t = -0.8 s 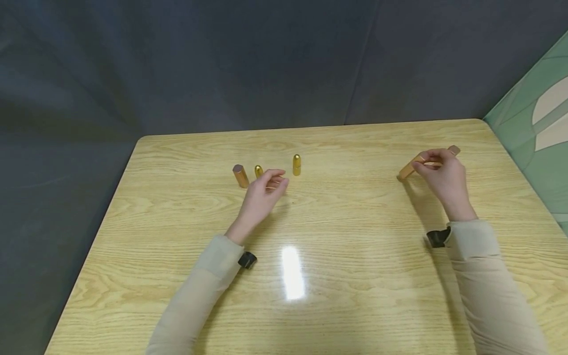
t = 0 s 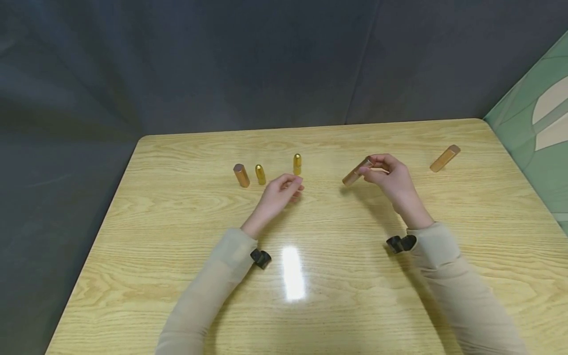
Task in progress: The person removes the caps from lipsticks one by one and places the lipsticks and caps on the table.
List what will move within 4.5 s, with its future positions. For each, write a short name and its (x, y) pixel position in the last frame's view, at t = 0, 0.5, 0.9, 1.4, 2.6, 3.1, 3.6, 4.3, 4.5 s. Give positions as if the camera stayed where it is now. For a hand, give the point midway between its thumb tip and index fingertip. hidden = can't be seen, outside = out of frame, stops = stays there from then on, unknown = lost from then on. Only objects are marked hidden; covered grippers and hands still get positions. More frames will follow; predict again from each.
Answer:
rose-gold lipstick body: (351, 178) (315, 194) (311, 195) (308, 191) (307, 197) (307, 196) (307, 192) (289, 182) (281, 180)
rose-gold lipstick cap: (365, 165) (326, 179) (320, 177) (317, 173) (317, 174) (319, 171) (326, 166) (337, 163) (343, 162)
left hand: (308, 180) (315, 184) (321, 187) (320, 184) (321, 184) (321, 182) (320, 183) (299, 173) (290, 169)
right hand: (370, 164) (332, 178) (327, 176) (325, 169) (324, 170) (326, 167) (333, 163) (344, 159) (350, 158)

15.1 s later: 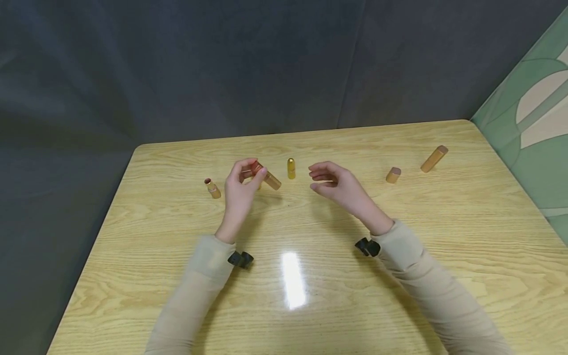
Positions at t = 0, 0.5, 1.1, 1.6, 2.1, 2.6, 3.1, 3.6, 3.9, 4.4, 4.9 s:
rose-gold lipstick body: (273, 182) (290, 191) (296, 194) (300, 195) (302, 194) (301, 192) (302, 192) (300, 191) (304, 188) (314, 182) (320, 177)
rose-gold lipstick cap: (258, 170) (278, 176) (287, 177) (292, 177) (293, 173) (291, 169) (289, 170) (280, 167) (272, 170) (259, 172) (247, 170)
left hand: (267, 165) (287, 172) (296, 172) (300, 174) (302, 171) (300, 169) (296, 166) (287, 163) (278, 166) (266, 169) (256, 168)
right hand: (318, 177) (306, 186) (302, 186) (305, 186) (306, 183) (305, 182) (306, 186) (306, 190) (310, 188) (319, 179) (325, 172)

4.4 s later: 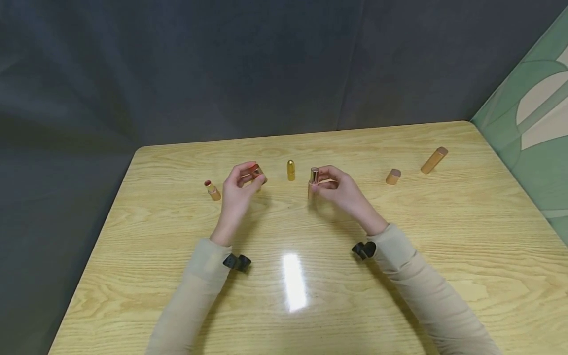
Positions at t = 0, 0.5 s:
rose-gold lipstick cap: (258, 174) (247, 172)

